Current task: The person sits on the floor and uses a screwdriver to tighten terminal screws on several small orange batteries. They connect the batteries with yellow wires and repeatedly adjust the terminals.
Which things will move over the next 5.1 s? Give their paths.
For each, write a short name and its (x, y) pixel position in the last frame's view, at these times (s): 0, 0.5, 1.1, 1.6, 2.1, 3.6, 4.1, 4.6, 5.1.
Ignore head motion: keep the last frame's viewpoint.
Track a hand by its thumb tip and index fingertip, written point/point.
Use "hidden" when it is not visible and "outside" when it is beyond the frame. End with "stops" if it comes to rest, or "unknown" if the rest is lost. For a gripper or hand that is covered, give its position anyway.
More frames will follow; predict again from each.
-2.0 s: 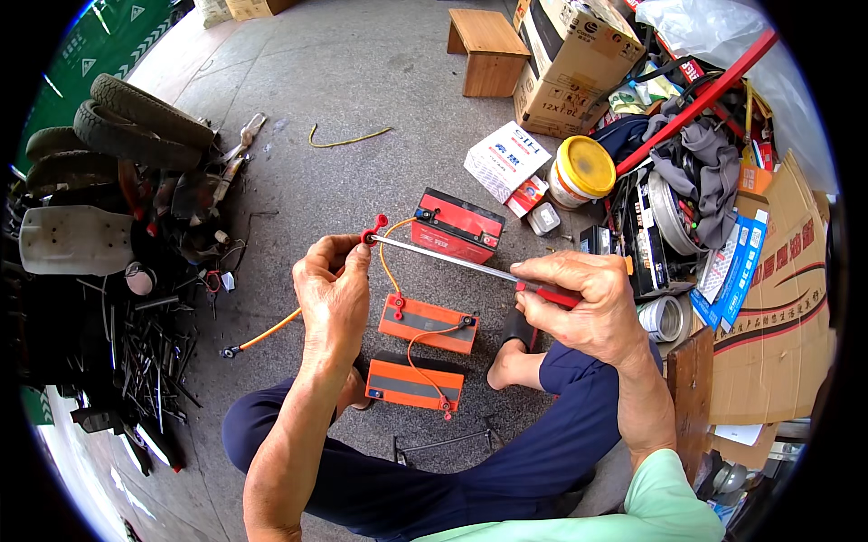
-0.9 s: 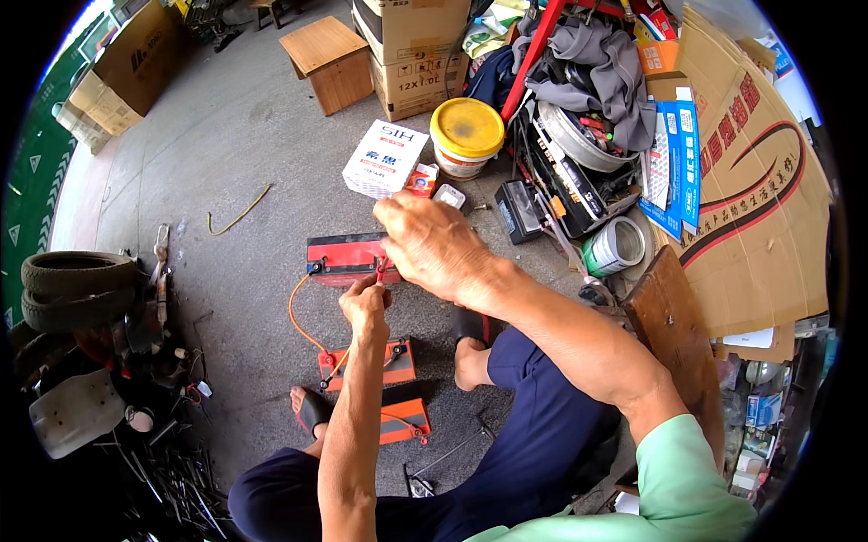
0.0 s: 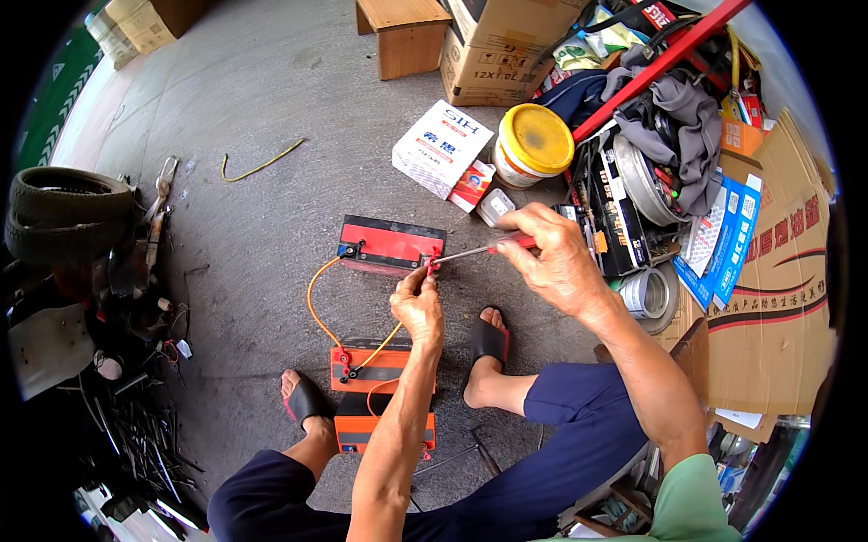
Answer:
red-handled screwdriver: (484, 249) (483, 247) (459, 253) (449, 247) (449, 253) hidden hidden hidden hidden
yellow wire with red and black terminal caps: (393, 333) (398, 336) (399, 333) (418, 319) (447, 317) (462, 337) (473, 342) (479, 326) (486, 334)
left hand: (429, 279)/(426, 269) (431, 276)/(430, 268) (417, 303)/(414, 299) (400, 365)/(399, 357) (461, 353)/(470, 361) (434, 270)/(417, 270) (417, 261)/(423, 258) (439, 258)/(439, 260) (426, 254)/(438, 263)
right hand: (503, 248)/(506, 226) (507, 243)/(508, 222) (486, 246)/(485, 226) (444, 228)/(458, 208) (447, 237)/(461, 221) (447, 266)/(446, 237) (432, 263)/(455, 253) (455, 262)/(458, 246) (427, 258)/(453, 251)

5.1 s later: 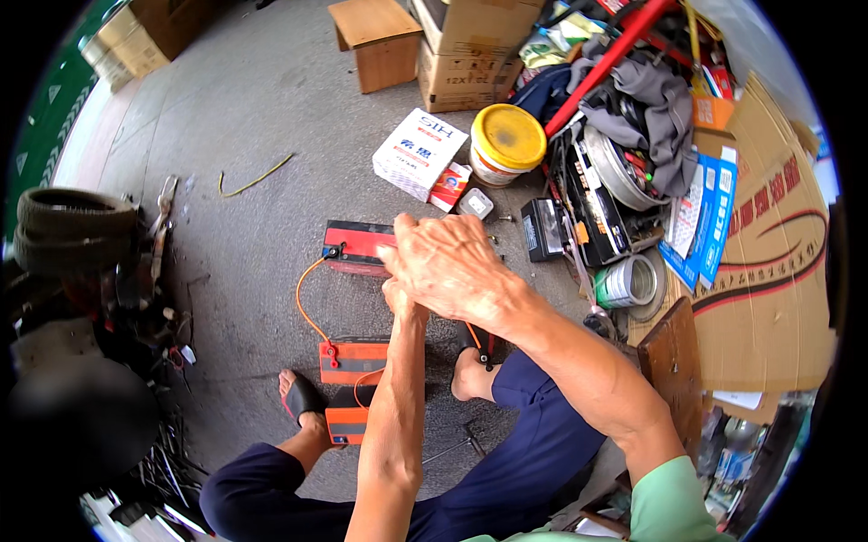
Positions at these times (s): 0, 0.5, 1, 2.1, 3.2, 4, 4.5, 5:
yellow wire with red and black terminal caps: (468, 325) (457, 298) (448, 303) (442, 314) stops
left hand: (406, 251)/(419, 259) (419, 261)/(431, 274) (455, 308)/(468, 316) (454, 344)/(467, 346) (445, 298)/(414, 265) (426, 338)/(413, 313) (286, 417)/(273, 379) (293, 417)/(280, 382)
right hand: (391, 249)/(416, 242) (411, 232)/(427, 215) (404, 231)/(423, 223) (394, 226)/(413, 216) (407, 227)/(420, 210) (402, 225)/(421, 206) (408, 226)/(418, 208) (408, 217)/(432, 203)

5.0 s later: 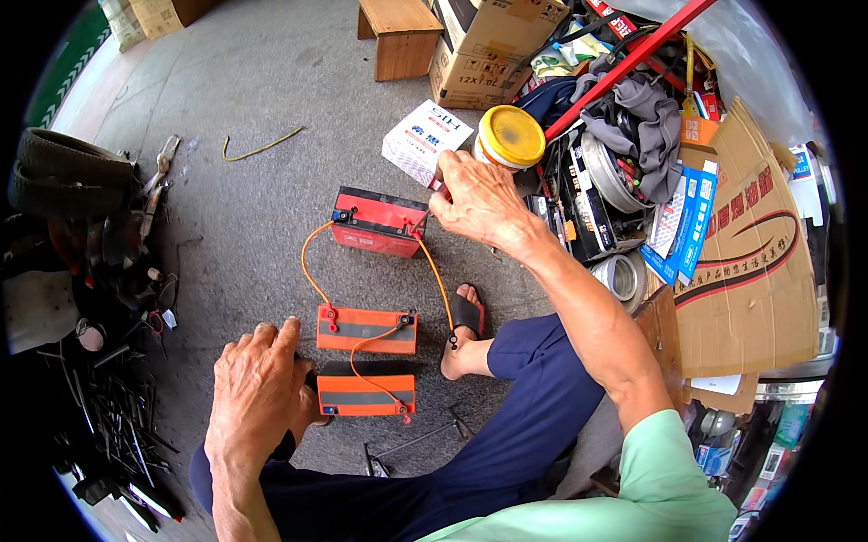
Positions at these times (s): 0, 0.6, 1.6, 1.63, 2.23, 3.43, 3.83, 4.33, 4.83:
red-handled screwdriver: (431, 206) (433, 214) (429, 218) (429, 218) (434, 220) (431, 217) (430, 218) (430, 213) (454, 298)
yellow wire with red and black terminal caps: (442, 289) (442, 289) (430, 282) (430, 282) (441, 289) (436, 287) (435, 285) (434, 296) (429, 309)
left hand: (300, 367)/(290, 328) (304, 364)/(299, 327) (461, 331)/(439, 303) (460, 331)/(437, 303) (475, 336)/(448, 316) (480, 345)/(455, 323) (480, 345)/(456, 323) (478, 367)/(456, 340) (413, 415)/(407, 414)
right hand: (431, 181)/(453, 173) (435, 185)/(453, 171) (434, 199)/(438, 179) (432, 198)/(436, 180) (441, 204)/(446, 193) (437, 218)/(458, 206) (435, 216)/(458, 205) (430, 216)/(450, 210) (483, 316)/(493, 301)

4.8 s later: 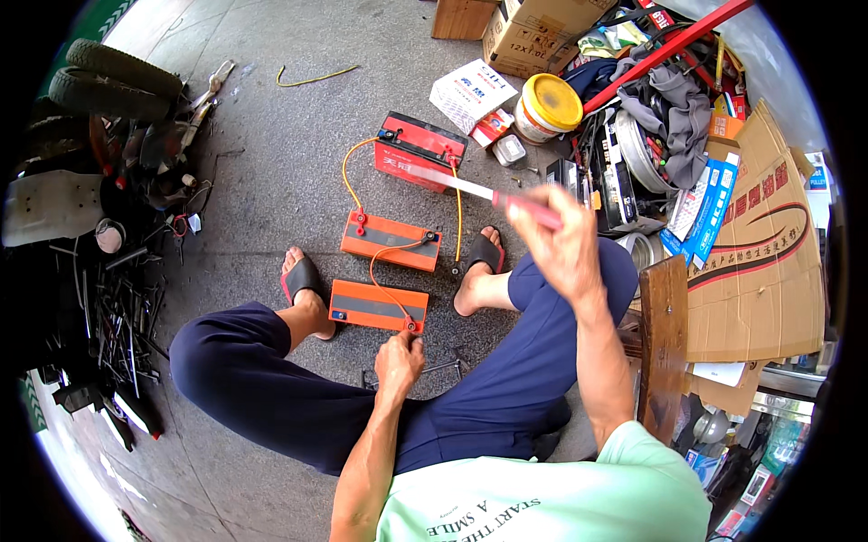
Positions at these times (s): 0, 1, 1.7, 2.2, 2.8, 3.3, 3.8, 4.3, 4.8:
red-handled screwdriver: (486, 192) (456, 348) (450, 354) (435, 350) (427, 337) (420, 351) (412, 348) (424, 347) (423, 344)
right hand: (510, 211)/(520, 205) (471, 361)/(483, 350) (468, 375)/(469, 360) (438, 368)/(450, 359) (434, 324)/(437, 331) (406, 353)/(424, 345) (414, 361)/(425, 354) (430, 367)/(438, 347) (422, 370)/(431, 346)

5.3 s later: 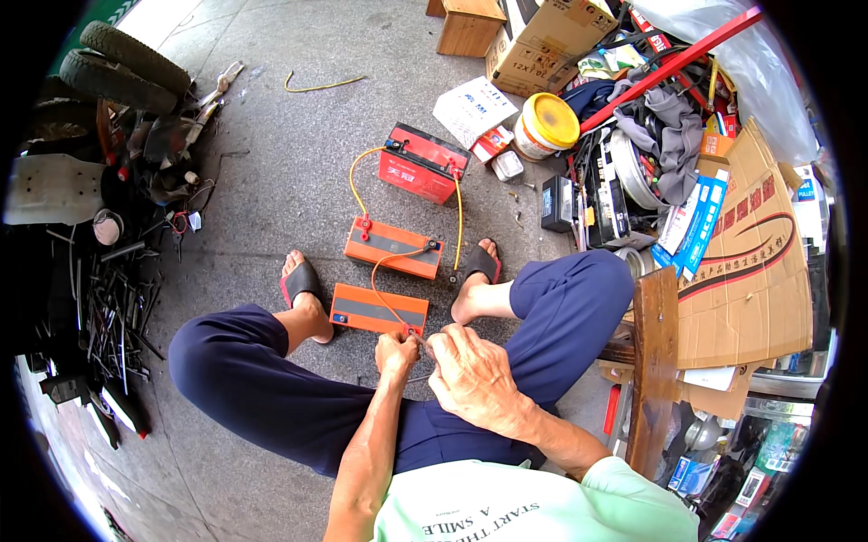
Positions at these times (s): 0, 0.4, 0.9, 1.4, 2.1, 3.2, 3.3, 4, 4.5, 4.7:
red-handled screwdriver: (429, 346) (434, 348) (442, 344) (440, 345) (434, 345) (440, 346) (441, 342) (444, 345) (456, 346) (478, 300)
left hand: (414, 336)/(412, 345) (413, 335)/(412, 343) (412, 338)/(411, 344) (415, 335)/(413, 345) (412, 338)/(411, 342) (413, 338)/(413, 342) (413, 338)/(414, 341) (417, 338)/(419, 341) (412, 351)/(412, 354) (410, 353)/(410, 358)
right hand: (429, 365)/(440, 348) (433, 362)/(446, 344) (446, 358)/(457, 342) (448, 359)/(456, 341) (439, 365)/(444, 345) (450, 362)/(455, 342) (446, 360)/(454, 341) (455, 363)/(460, 339) (472, 353)/(477, 340) (509, 308)/(515, 294)

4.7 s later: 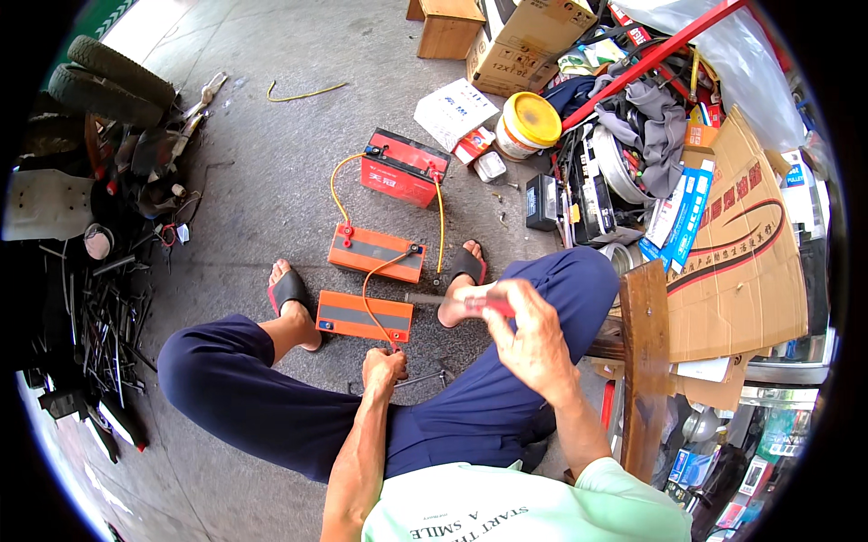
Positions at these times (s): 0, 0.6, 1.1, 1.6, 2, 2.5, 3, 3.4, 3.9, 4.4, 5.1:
red-handled screwdriver: (458, 302) (473, 273) (449, 332) (455, 212) (401, 182) (447, 221) (450, 222) (461, 218) (431, 233) (434, 232) (428, 244)
left hand: (399, 358)/(399, 362) (382, 353)/(375, 352) (377, 326)/(388, 340) (373, 330)/(380, 335) (377, 328)/(383, 334) (375, 327)/(384, 326) (376, 327)/(384, 328) (377, 327)/(386, 328) (372, 326)/(379, 324) (367, 326)/(374, 323) (346, 306)/(351, 308)
right hand: (490, 309)/(495, 295) (498, 275)/(506, 263) (477, 324)/(480, 312) (459, 215)/(466, 203) (401, 200)/(409, 184) (456, 215)/(459, 203) (460, 213)/(464, 202) (476, 201)/(488, 197) (431, 225)/(444, 218) stops

